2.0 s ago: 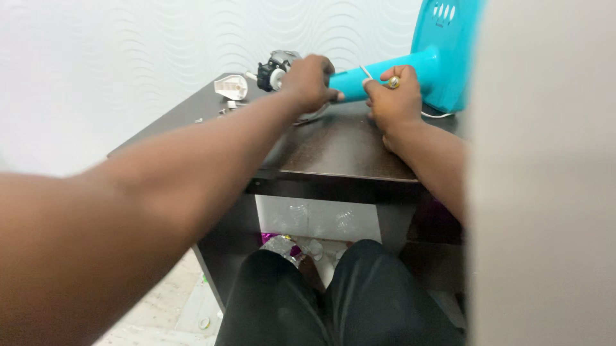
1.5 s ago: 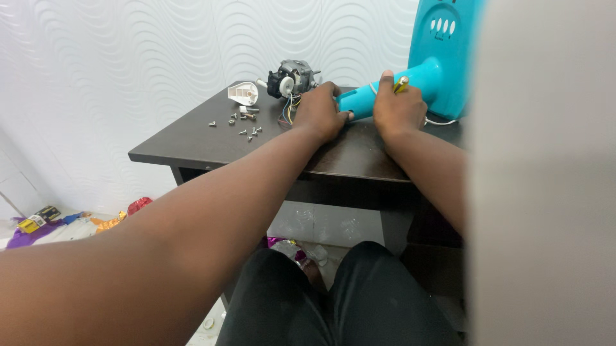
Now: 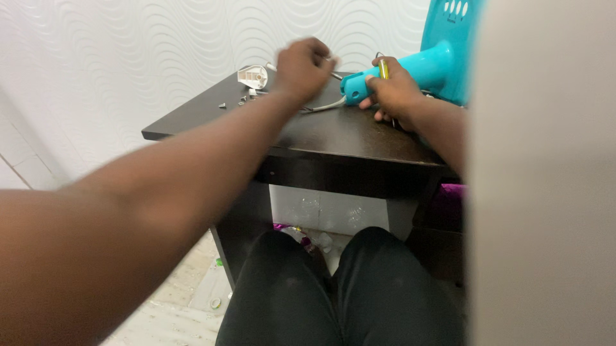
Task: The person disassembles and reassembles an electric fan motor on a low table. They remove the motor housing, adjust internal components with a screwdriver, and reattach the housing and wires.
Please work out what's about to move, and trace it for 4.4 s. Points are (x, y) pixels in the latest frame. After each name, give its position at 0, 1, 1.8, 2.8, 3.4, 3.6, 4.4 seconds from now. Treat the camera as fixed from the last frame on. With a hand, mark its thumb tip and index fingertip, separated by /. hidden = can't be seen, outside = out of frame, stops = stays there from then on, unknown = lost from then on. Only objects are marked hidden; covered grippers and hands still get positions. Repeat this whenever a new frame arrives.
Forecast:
yellow-handled screwdriver: (384, 73) (388, 69) (386, 71) hidden (370, 72) (374, 72) (370, 76)
white plastic neck bracket: (253, 77) (253, 72) (328, 62) (328, 81) (330, 78) (333, 78) (322, 71)
left hand: (332, 63)/(324, 57) (262, 82)/(240, 72) (318, 55)/(319, 64) (314, 63)/(317, 69) (330, 57)/(331, 63) (333, 58)/(325, 59) (325, 73)/(316, 63)
right hand: (369, 79)/(373, 62) (372, 76)/(375, 60) (368, 79)/(373, 61) (349, 105)/(362, 64) (349, 92)/(366, 62) stops

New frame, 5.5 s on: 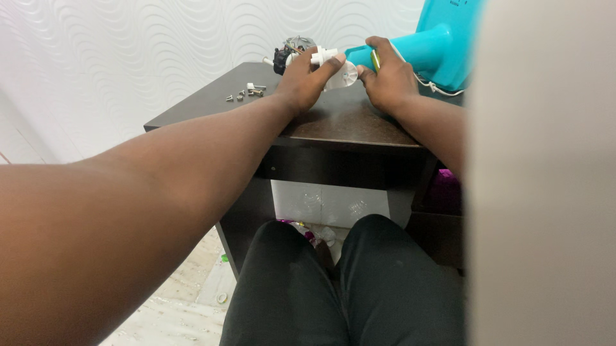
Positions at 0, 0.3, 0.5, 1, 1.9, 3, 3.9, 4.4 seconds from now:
teal plastic fan stand with base: (432, 47) (432, 48) (431, 48) (432, 49) (428, 49) (417, 44) (394, 39) (402, 43)
yellow-handled screwdriver: (375, 62) (371, 67) (373, 65) (375, 65) (372, 64) (366, 66) (376, 64) (389, 62)
white plastic neck bracket: (336, 69) (343, 75) (343, 77) (333, 63) (324, 61) (330, 66) (309, 53) (309, 58)
left hand: (340, 61)/(328, 58) (349, 73)/(335, 61) (354, 76)/(332, 53) (344, 65)/(330, 54) (336, 69)/(310, 49) (341, 89)/(335, 67) (333, 66)/(325, 77) (330, 73)/(324, 79)
right hand: (358, 72)/(372, 42) (361, 81)/(368, 40) (369, 82)/(368, 40) (360, 85)/(370, 43) (356, 82)/(364, 42) (349, 89)/(360, 46) (362, 74)/(375, 45) (365, 70)/(373, 74)

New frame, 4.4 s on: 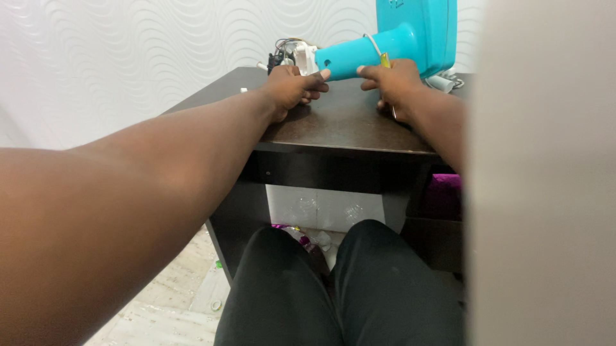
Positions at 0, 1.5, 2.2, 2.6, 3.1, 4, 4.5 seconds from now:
teal plastic fan stand with base: (398, 44) (409, 43) stops
white plastic neck bracket: (306, 60) (320, 69) (319, 70) (322, 79) stops
left hand: (326, 75)/(321, 81) (334, 92)/(312, 52) (336, 91)/(301, 58) (303, 81)/(283, 64) (256, 94)/(248, 86) (261, 88)/(256, 87) (265, 92)/(259, 91)
right hand: (362, 71)/(371, 75) (362, 51)/(365, 68) stops

